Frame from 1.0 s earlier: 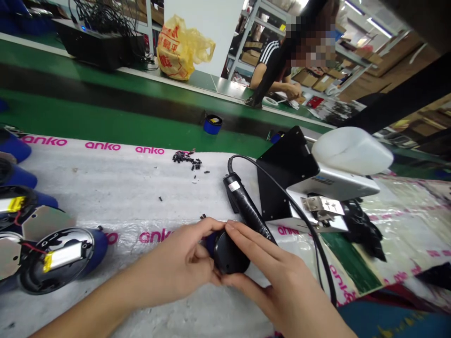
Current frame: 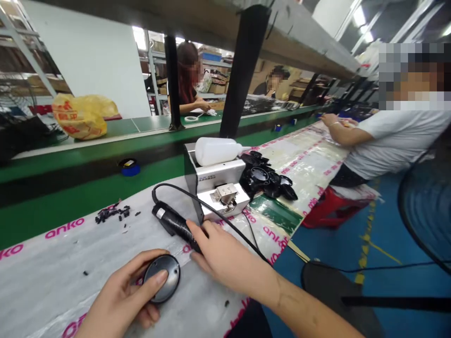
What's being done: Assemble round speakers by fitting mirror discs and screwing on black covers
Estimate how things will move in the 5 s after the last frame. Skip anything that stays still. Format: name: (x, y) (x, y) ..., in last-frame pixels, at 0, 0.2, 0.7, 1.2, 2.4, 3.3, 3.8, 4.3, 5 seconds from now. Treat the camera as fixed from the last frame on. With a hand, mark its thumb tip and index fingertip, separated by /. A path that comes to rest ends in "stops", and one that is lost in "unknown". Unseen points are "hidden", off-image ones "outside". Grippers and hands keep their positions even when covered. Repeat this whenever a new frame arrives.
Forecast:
blue round speaker housing: (158, 281) (164, 287) (189, 253) (180, 254) (178, 259) (172, 263) (176, 265) (166, 267) (174, 261)
black round cover: (162, 278) (169, 285) (193, 252) (182, 252) (180, 256) (179, 260) (182, 262) (172, 264) (180, 260)
black electric screwdriver: (185, 230) (207, 224) (350, 132) (235, 195) (262, 182) (195, 236) (224, 206) (248, 181) (240, 164)
left hand: (174, 267)/(169, 256) (174, 265)/(169, 256) (201, 244)/(197, 240) (201, 245)/(202, 240) (198, 251)/(199, 233) (198, 287)/(203, 243) (198, 283)/(203, 245) (195, 275)/(201, 237) (200, 284)/(199, 241)
right hand: (195, 255)/(187, 224) (219, 246)/(208, 209) (332, 148)/(278, 154) (317, 179)/(224, 185) (293, 196)/(230, 174) (168, 244)/(170, 224) unknown

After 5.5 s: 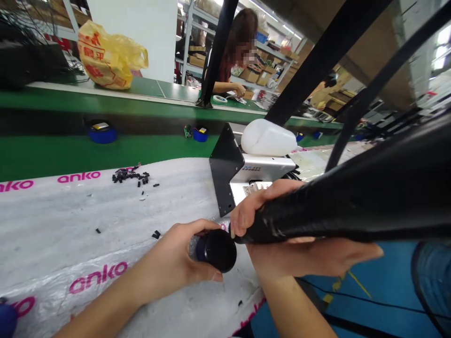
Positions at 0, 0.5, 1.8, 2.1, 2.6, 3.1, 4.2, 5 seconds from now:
blue round speaker housing: (210, 250) (220, 261) hidden hidden hidden hidden hidden hidden
black round cover: (220, 251) (228, 262) hidden hidden hidden hidden hidden hidden
black electric screwdriver: (349, 199) (338, 193) (198, 212) (204, 220) (202, 214) stops
blue round speaker housing: hidden hidden (87, 310) (191, 260) (185, 270) (188, 272) (186, 260) (188, 262)
mirror disc with circuit board: hidden hidden hidden hidden (159, 252) (171, 253) (189, 250) (210, 279)
small black plastic piece: hidden hidden hidden hidden (137, 179) (156, 238) hidden hidden
left hand: (228, 277)/(228, 238) (231, 295)/(233, 238) outside/(127, 257) (179, 246)/(183, 222) (152, 188)/(152, 192) (157, 240)/(162, 229) (171, 249)/(187, 245) (195, 264)/(197, 236)

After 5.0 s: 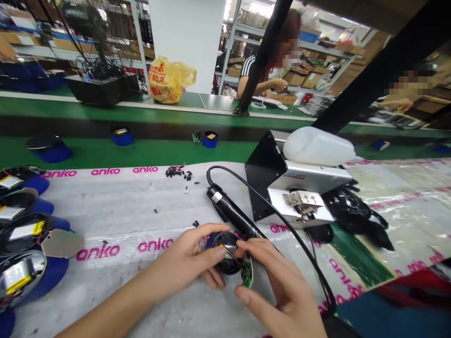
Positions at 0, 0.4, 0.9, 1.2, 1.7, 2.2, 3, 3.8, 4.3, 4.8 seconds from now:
blue round speaker housing: (224, 252) (222, 249) (219, 250) (221, 252) (222, 249) (222, 248) (231, 252) (225, 252) (221, 252) (213, 250)
mirror disc with circuit board: (247, 269) (250, 273) (224, 249) (223, 250) (224, 248) (226, 246) (232, 250) (228, 249) (224, 249) hidden
black round cover: (321, 233) (321, 233) (321, 233) (321, 233) (321, 233) (321, 233) (327, 233) (278, 281) (250, 260) (226, 253)
left hand: (232, 253)/(232, 232) (232, 242)/(233, 238) (224, 268)/(230, 226) (225, 245)/(232, 225) (227, 244)/(231, 227) (238, 253)/(231, 232) (255, 256)/(230, 231) (241, 252)/(227, 233) (236, 251)/(223, 238) (217, 250)/(226, 233)
right hand: (237, 281)/(239, 246) (233, 277)/(237, 253) (234, 263)/(218, 251) (236, 262)/(216, 250) (234, 261)/(217, 247) (232, 257)/(224, 239) (314, 228)/(329, 229) (292, 310)/(256, 274) (253, 282)/(250, 238) (230, 272)/(217, 232)

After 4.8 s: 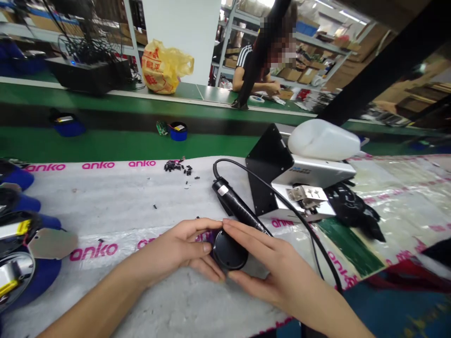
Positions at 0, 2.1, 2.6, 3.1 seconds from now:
black electric screwdriver: (240, 207) outside (404, 293) (382, 298)
blue round speaker housing: (217, 247) (226, 249) stops
left hand: (223, 247)/(230, 229) (244, 243)/(238, 233) (241, 245)/(241, 232) (239, 244)/(241, 232)

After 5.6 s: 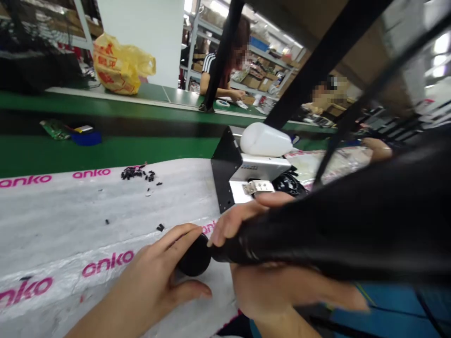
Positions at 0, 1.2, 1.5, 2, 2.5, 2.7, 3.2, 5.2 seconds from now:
black electric screwdriver: (335, 225) (313, 164) (303, 167) (382, 178) (343, 185) (323, 170) (308, 136) (284, 203)
blue round speaker housing: (189, 254) (197, 252) (197, 252) (203, 247) (198, 251) (197, 250) (198, 252) (25, 146)
black round cover: (194, 253) (205, 252) (205, 251) (205, 247) (206, 251) (206, 251) (207, 252) (17, 137)
left hand: (205, 271)/(209, 234) (211, 275)/(213, 235) (212, 276)/(212, 246) (198, 249)/(202, 216) (210, 281)/(212, 232) (211, 280)/(213, 229) (213, 280)/(216, 235) (172, 266)/(190, 228)

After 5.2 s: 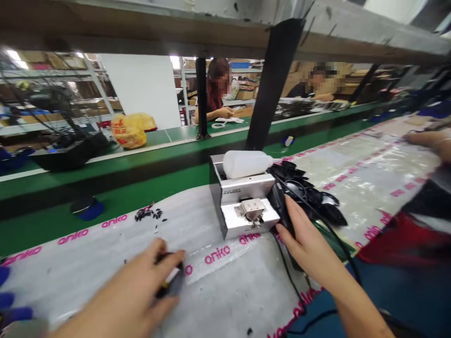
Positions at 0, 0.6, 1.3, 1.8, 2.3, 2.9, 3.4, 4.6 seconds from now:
black electric screwdriver: (285, 218) (287, 234) stops
blue round speaker housing: (169, 276) (185, 279) (182, 278) (182, 278) (182, 278) (181, 275) (194, 287) (193, 295)
mirror disc with circuit board: hidden (162, 279) (164, 269) (166, 277) (165, 277) (169, 273) (195, 279) (207, 313)
small black plastic piece: hidden hidden (158, 260) (156, 267) (152, 270) hidden hidden hidden
left hand: (175, 303)/(190, 261) (163, 221)/(166, 223) (159, 261)/(158, 261) (156, 268)/(160, 260) (153, 273)/(157, 265) (159, 271)/(166, 253) (196, 313)/(203, 263) (199, 287)/(206, 276)
right hand: (278, 220)/(278, 194) (173, 291)/(164, 257) (183, 271)/(164, 266) (174, 288)/(160, 284) (171, 287)/(160, 282) (178, 283)/(163, 263) (195, 293)/(188, 267) (203, 310)/(187, 283)

